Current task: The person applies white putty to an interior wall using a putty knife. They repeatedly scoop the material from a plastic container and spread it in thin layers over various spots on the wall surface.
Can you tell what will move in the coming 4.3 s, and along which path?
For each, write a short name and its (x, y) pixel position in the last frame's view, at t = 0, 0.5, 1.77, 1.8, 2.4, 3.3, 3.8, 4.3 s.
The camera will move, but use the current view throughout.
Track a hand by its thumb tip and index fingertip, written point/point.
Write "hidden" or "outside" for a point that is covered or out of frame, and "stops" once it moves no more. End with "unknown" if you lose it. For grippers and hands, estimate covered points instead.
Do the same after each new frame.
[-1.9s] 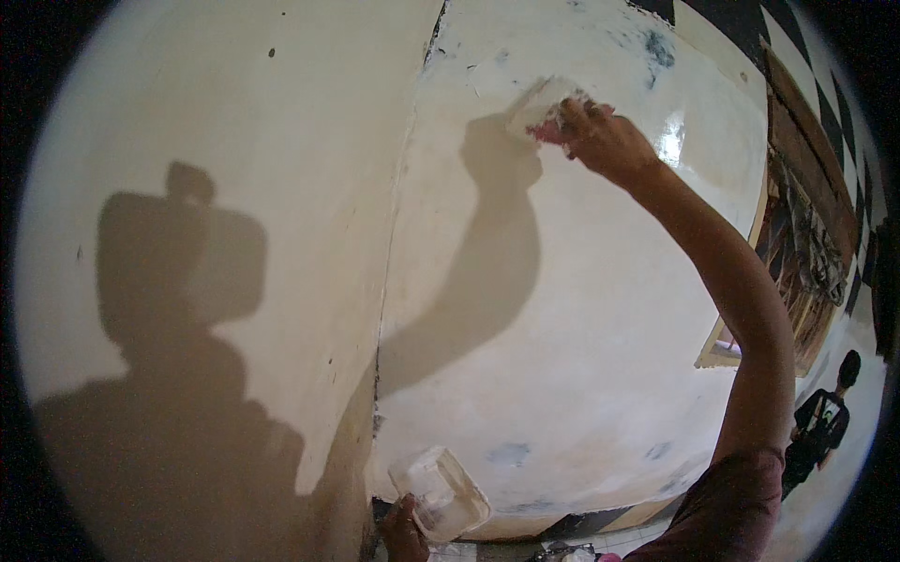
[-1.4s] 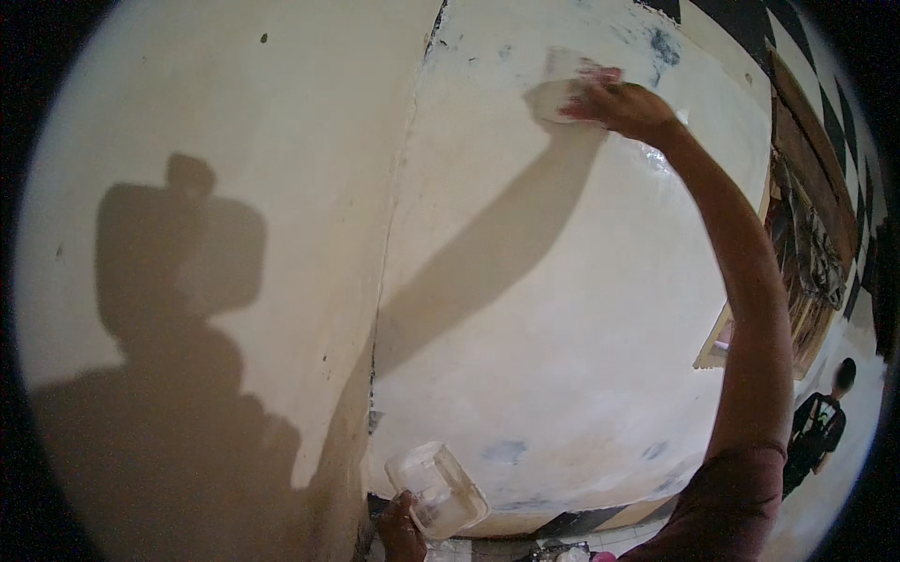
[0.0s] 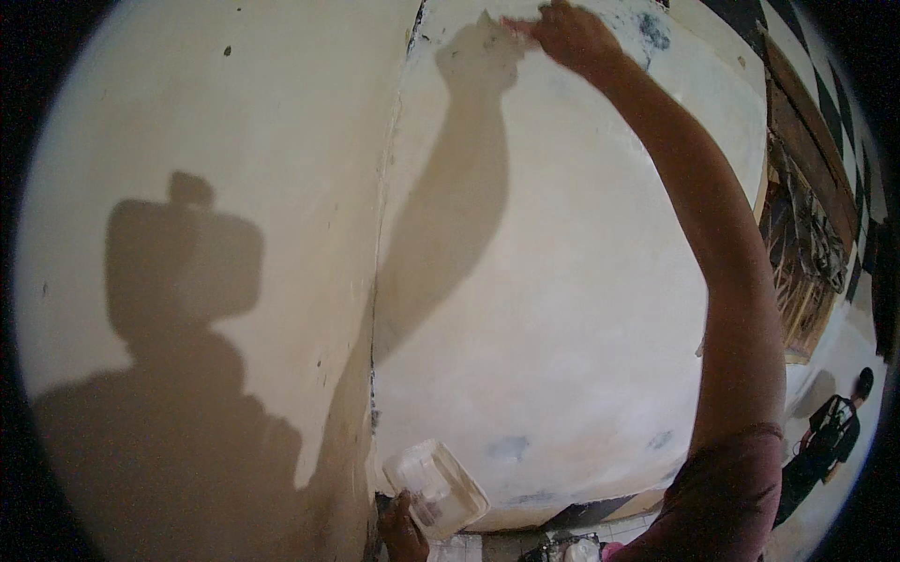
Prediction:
red plastic putty scraper: (515, 28) (605, 52) (512, 118) (513, 110) (602, 101) (565, 66) (557, 54) (621, 121)
white plastic putty container: (437, 489) (448, 488) (437, 491) (441, 491) (450, 491) (446, 489) (466, 488) (469, 490)
left hand: (408, 501)/(411, 491) (410, 492)/(421, 489) (401, 499)/(415, 496) (403, 499)/(416, 496) (415, 496)/(430, 494) (408, 493)/(414, 489) (433, 511)/(434, 492) (438, 498)/(440, 486)
right hand: (545, 35)/(518, 11) (617, 62)/(608, 49) (547, 139)/(521, 115) (552, 133)/(526, 109) (634, 122)/(616, 101) (596, 85)/(576, 64) (593, 84)/(567, 61) (646, 147)/(634, 120)

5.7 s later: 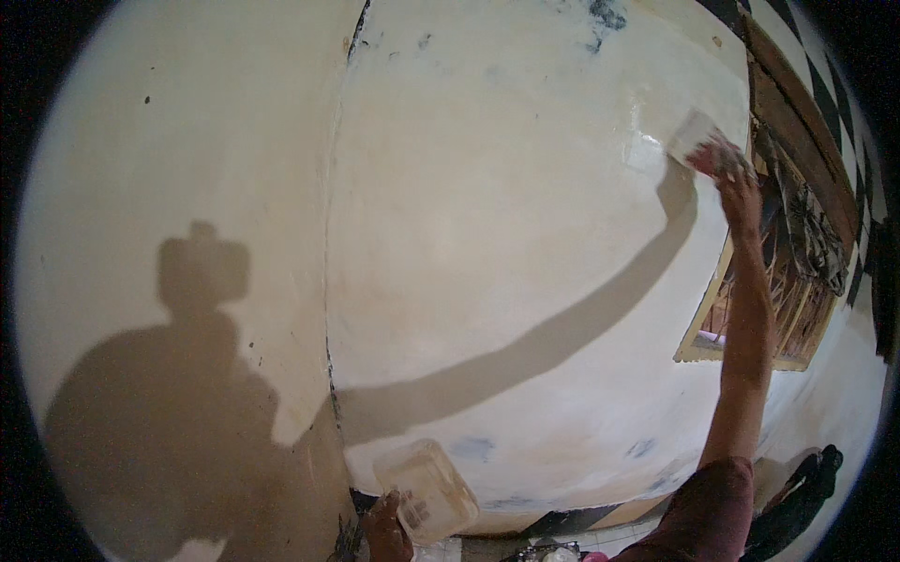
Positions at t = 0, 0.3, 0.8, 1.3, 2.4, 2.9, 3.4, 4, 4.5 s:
red plastic putty scraper: (700, 145) (598, 88) (427, 81) (731, 215) (614, 472) (607, 495) (597, 516) (617, 474) (587, 508)
white plastic putty container: (426, 490) (436, 486) (403, 497) (459, 517) (559, 502) (559, 501) (556, 502) (545, 515) (531, 515)
left hand: (393, 499)/(395, 484) (425, 505)/(413, 488) (364, 507)/(371, 494) (425, 528)/(424, 513) (534, 504)/(534, 500) (537, 503)/(534, 498) (532, 503)/(531, 499) (521, 516)/(521, 510) (509, 517)/(510, 512)
right hand: (720, 174)/(713, 152) (624, 114)/(617, 89) (445, 104)/(427, 92) (747, 244)/(747, 220) (624, 499)/(621, 492) (615, 521)/(614, 511) (607, 534)/(606, 530) (643, 465)/(638, 463) (611, 502)/(605, 501)

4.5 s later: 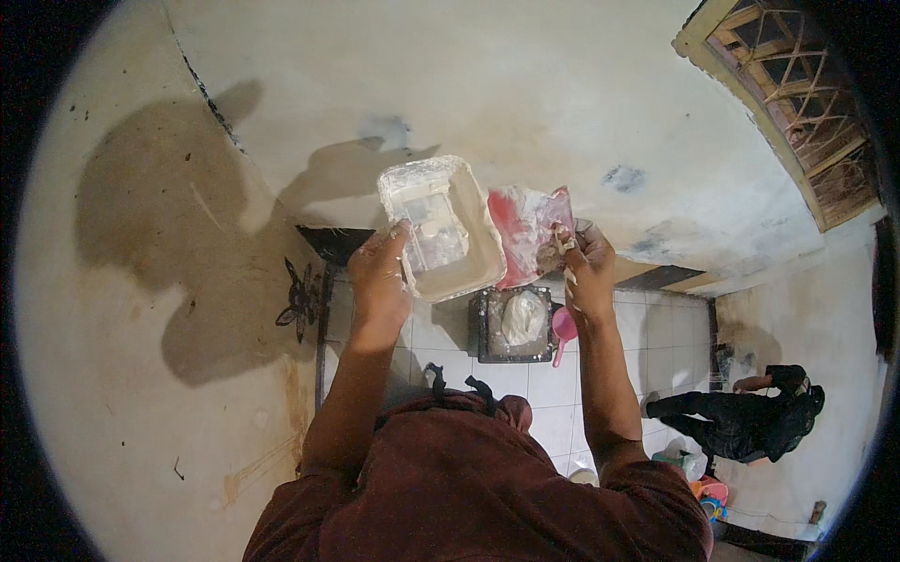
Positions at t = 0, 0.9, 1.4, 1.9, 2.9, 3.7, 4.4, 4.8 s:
red plastic putty scraper: (529, 232) (536, 231) (530, 206) (515, 223) (522, 230) (525, 230) (483, 245) (496, 238)
white plastic putty container: (442, 228) (456, 249) (474, 260) (466, 256) (468, 255) (474, 253) (466, 249) (476, 254)
left hand: (405, 226)/(414, 220) (413, 242)/(429, 237) (440, 252)/(444, 246) (436, 255)/(437, 244) (437, 254)/(435, 239) (440, 247)/(438, 237) (436, 246)/(437, 237) (441, 250)/(437, 230)
right hand: (565, 230)/(558, 228) (574, 215)/(564, 210) (555, 192)/(557, 182) (535, 211)/(541, 203) (541, 233)/(553, 224) (551, 221)/(558, 211) (517, 239)/(520, 224) (530, 236)/(534, 223)

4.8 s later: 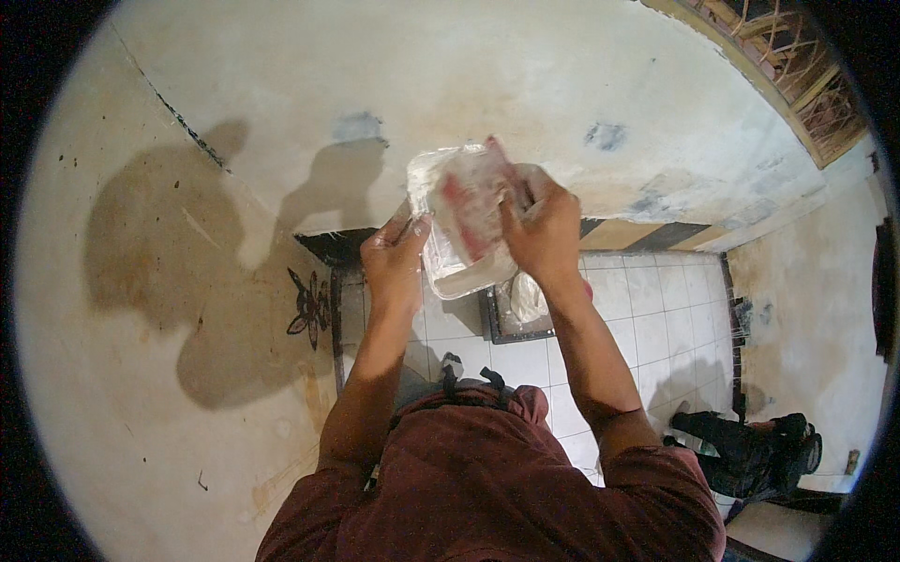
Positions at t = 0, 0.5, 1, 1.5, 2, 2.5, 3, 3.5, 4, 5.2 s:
red plastic putty scraper: (475, 200) (459, 203) (447, 220) (489, 209) (470, 238) (458, 200) (467, 201) (470, 218) (430, 218) (346, 240)
white plastic putty container: (461, 222) (458, 223) (443, 217) (432, 217) (435, 223) (446, 225) (452, 222) (450, 228) (424, 228) (353, 253)
left hand: (425, 223)/(419, 205) (427, 221)/(425, 215) (417, 218)/(410, 203) (400, 220)/(395, 208) (413, 222)/(408, 209) (412, 225)/(411, 217) (421, 228)/(418, 214) (427, 231)/(420, 215) (397, 231)/(395, 219) (334, 255)/(339, 238)
right hand: (509, 191)/(511, 178) (497, 204)/(491, 181) (487, 228)/(495, 212) (519, 227)/(526, 213) (486, 260)/(480, 249) (493, 236)/(507, 223) (497, 238)/(500, 219) (490, 234)/(496, 227) (447, 227)/(457, 222) (347, 258)/(363, 246)

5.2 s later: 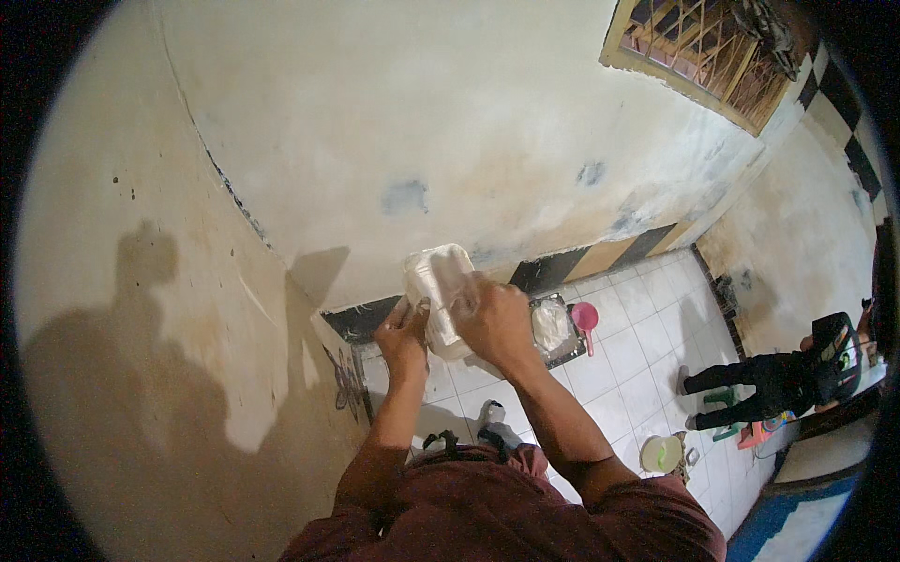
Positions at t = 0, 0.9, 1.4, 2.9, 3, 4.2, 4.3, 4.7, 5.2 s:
red plastic putty scraper: (454, 284) (579, 234) (612, 153) (589, 121) (590, 125) (614, 151) (623, 140) (597, 158) (601, 108)
white plastic putty container: (442, 301) (540, 245) (532, 236) (467, 261) (466, 262) (514, 256) (514, 256) (512, 253) (509, 249)
left hand: (428, 304)/(421, 292) (519, 245)/(514, 246) (513, 238)/(511, 237) (444, 258)/(447, 256) (443, 259)/(446, 256) (499, 260)/(493, 255) (500, 260)/(494, 254) unknown
right hand: (460, 298)/(469, 287) (596, 243)/(592, 229) (622, 167)/(615, 162) (588, 138)/(598, 125) (588, 142)/(602, 126) (602, 160)/(613, 140) (608, 147)/(620, 132) (588, 164)/(601, 145) (588, 119)/(593, 117)

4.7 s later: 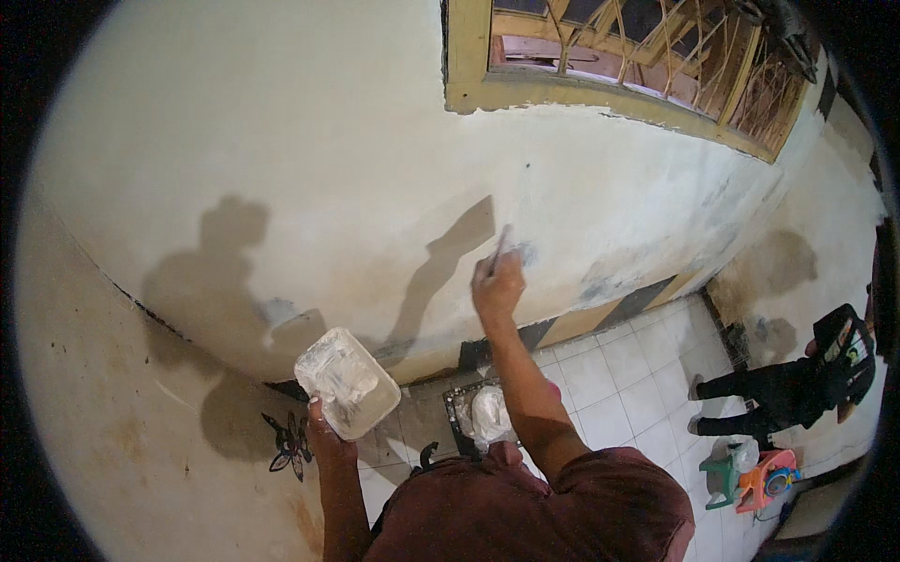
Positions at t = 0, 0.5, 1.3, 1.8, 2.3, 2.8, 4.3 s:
red plastic putty scraper: (501, 246) (508, 168) (498, 201) (539, 192) (475, 224) (533, 144) (538, 149)
right hand: (488, 255)/(506, 226) (488, 188)/(497, 184) (510, 243)/(493, 227) (556, 220)/(533, 207) (479, 248)/(473, 232) (519, 167)/(530, 163) (517, 171)/(531, 162)

